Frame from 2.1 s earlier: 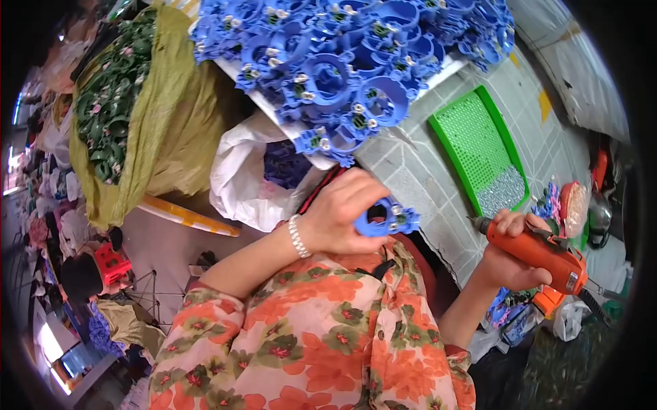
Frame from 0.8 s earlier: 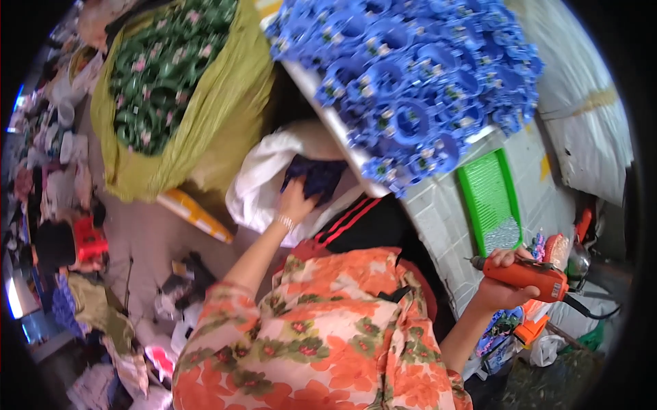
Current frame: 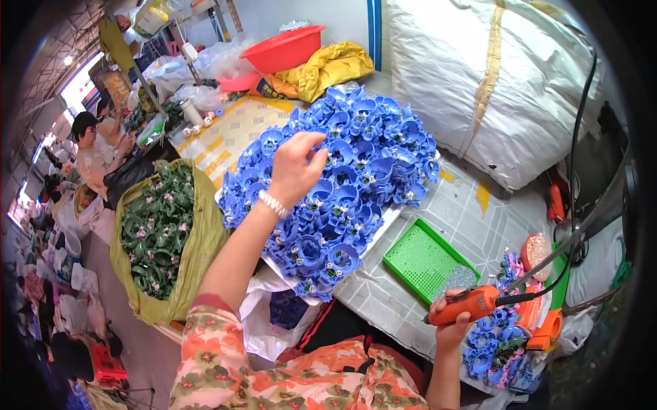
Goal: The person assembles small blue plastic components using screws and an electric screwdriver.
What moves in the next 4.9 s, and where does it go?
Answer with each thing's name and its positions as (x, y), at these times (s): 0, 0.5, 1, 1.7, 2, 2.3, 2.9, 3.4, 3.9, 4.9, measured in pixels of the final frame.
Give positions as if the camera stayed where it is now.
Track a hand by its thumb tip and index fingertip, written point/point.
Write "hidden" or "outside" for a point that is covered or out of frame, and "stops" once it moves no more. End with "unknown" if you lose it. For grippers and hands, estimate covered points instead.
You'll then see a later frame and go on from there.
orange electric screwdriver: (465, 305) (464, 302) (471, 295) (483, 290) (487, 291) (486, 290) (479, 265) (476, 260) (474, 265) (470, 275)
blue plastic ring component: hidden hidden hidden (385, 273) (380, 300) (391, 297) stops
left hand: (325, 151)/(323, 140) (369, 108)/(366, 91) (373, 116)/(361, 97) (404, 268)/(395, 256) (388, 290)/(376, 280) (383, 295)/(370, 281) (384, 306)/(391, 281) (389, 310)/(388, 281) (389, 314)/(390, 285) (391, 311)/(391, 287)
right hand: (470, 319)/(453, 294) (464, 315)/(451, 289) (469, 307)/(456, 282) (481, 304)/(462, 277) (486, 305)/(465, 280) (484, 303)/(463, 279) (487, 273)/(462, 252) (486, 267)/(461, 247) unknown

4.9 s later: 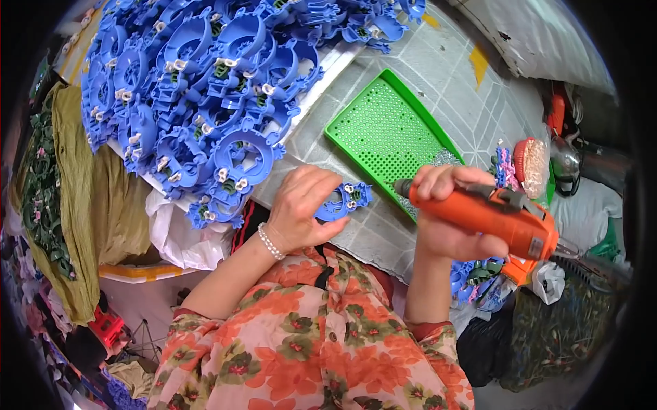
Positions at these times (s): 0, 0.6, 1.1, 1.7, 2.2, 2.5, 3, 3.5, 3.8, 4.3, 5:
orange electric screwdriver: (483, 214) (438, 207) (426, 207) (463, 157) (460, 155) (459, 152) (459, 154) (467, 216) (435, 246) (426, 238) (456, 251)
left hand: (342, 215)/(340, 181) (341, 215)/(340, 182) (341, 213)/(341, 181) (341, 216)/(338, 183) (339, 216)/(339, 182) (340, 215)/(339, 183) (341, 216)/(339, 182) (342, 215)/(339, 180) (342, 216)/(339, 181) (342, 213)/(340, 179) (337, 225)/(330, 194)
right hand: (505, 270)/(463, 170) (462, 261)/(410, 169) (442, 255)/(389, 171) (487, 186)/(438, 122) (481, 180)/(435, 119) (479, 177)/(432, 119) (480, 178)/(434, 118) (494, 281)/(451, 169) (450, 308)/(409, 207) (443, 293)/(400, 199) (484, 306)/(445, 207)

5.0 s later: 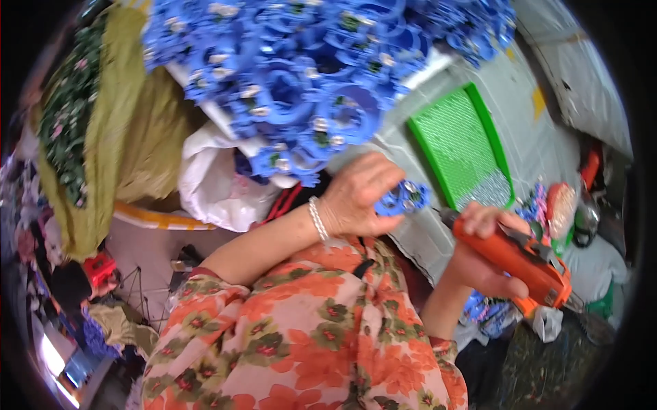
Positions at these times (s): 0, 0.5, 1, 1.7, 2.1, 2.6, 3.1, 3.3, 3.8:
orange electric screwdriver: (511, 257) (509, 241) (529, 229) (518, 233) (519, 231) (511, 231) (507, 238) (510, 235) (527, 243)
blue plastic ring component: (401, 199) (244, 196) hidden hidden hidden hidden hidden hidden hidden
blue plastic ring component: hidden hidden hidden hidden hidden hidden outside (529, 39) (424, 181)
left hand: (396, 212)/(401, 179) (257, 206)/(238, 187) (278, 164)/(260, 144) (262, 174)/(251, 161) (235, 178)/(219, 160) outside (493, 8)/outside (519, 42)/(541, 14) (401, 217)/(424, 213)
right hand: (522, 312)/(510, 216) (527, 287)/(506, 200) (545, 245)/(528, 189) (522, 234)/(511, 200) (502, 218)/(508, 205) (493, 218)/(500, 205) (484, 228)/(494, 214) (488, 227)/(496, 214) (504, 229)/(512, 214)

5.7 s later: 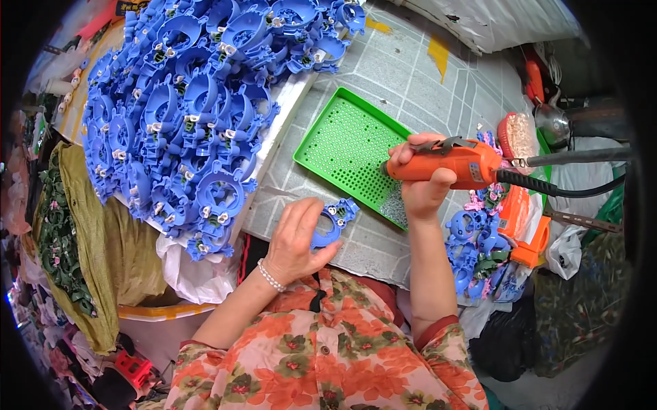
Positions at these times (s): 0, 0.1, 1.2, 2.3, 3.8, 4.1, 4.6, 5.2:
orange electric screwdriver: (446, 164) (445, 164) (423, 223) (402, 213) (408, 154) (418, 161) (403, 227) (386, 223)
blue plastic ring component: (330, 222) (330, 222) (332, 223) (331, 224) (318, 213) stops
left hand: (334, 241)/(323, 201) (334, 241)/(324, 202) (336, 234)/(327, 205) (335, 234)/(326, 207) (328, 228)/(309, 197) (328, 229)/(309, 198) unknown
right hand: (453, 182)/(414, 139) (452, 180)/(414, 140) (443, 274)/(380, 193) (409, 244)/(363, 189) (414, 166)/(379, 135) (432, 175)/(387, 135) (428, 279)/(369, 192) (386, 256)/(347, 198)

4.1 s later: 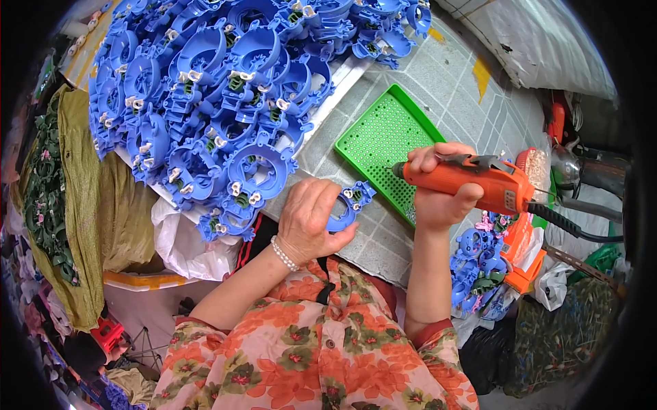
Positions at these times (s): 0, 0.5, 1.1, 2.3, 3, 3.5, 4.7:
orange electric screwdriver: (468, 180) (456, 243) (435, 235) (453, 247) (459, 254) (453, 248) (471, 262)
blue plastic ring component: (345, 206) (346, 206) (346, 206) (207, 233) hidden hidden hidden
right hand: (482, 199)/(440, 146) (470, 295)/(426, 202) (435, 267)/(395, 200) (485, 280)/(441, 208) (487, 277)/(448, 218) (473, 269)/(438, 211) (471, 283)/(446, 228)

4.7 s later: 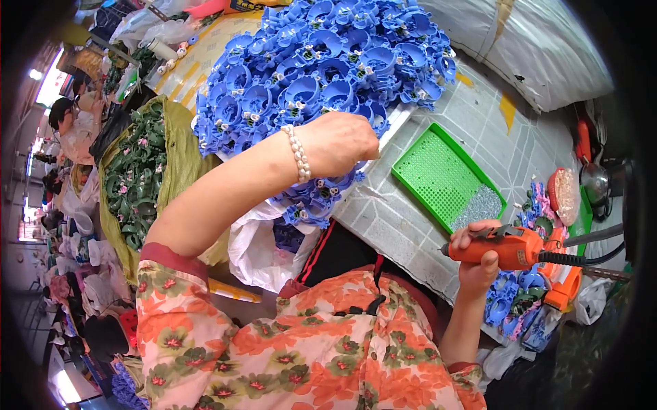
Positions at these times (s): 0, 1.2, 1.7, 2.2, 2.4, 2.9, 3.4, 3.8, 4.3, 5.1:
orange electric screwdriver: (497, 247) (497, 235) (512, 221) (498, 192) (494, 180) (491, 179) (490, 178) (498, 185) (481, 207) (471, 207)
blue plastic ring component: (335, 179) (374, 205) (405, 229) stops
left hand: (353, 158)/(353, 155) (376, 178)/(377, 172) (390, 223)/(404, 211) (404, 243)/(407, 201) (403, 240)/(408, 204) (405, 239)/(404, 201) (406, 236)/(406, 206) stops
right hand: (496, 260)/(476, 225) (493, 247)/(475, 216) (507, 230)/(485, 201) (504, 208)/(471, 172) (503, 193)/(471, 162) (503, 192)/(469, 162) (502, 189)/(468, 162) (519, 204)/(478, 164) (511, 244)/(458, 187) (491, 238)/(448, 188)

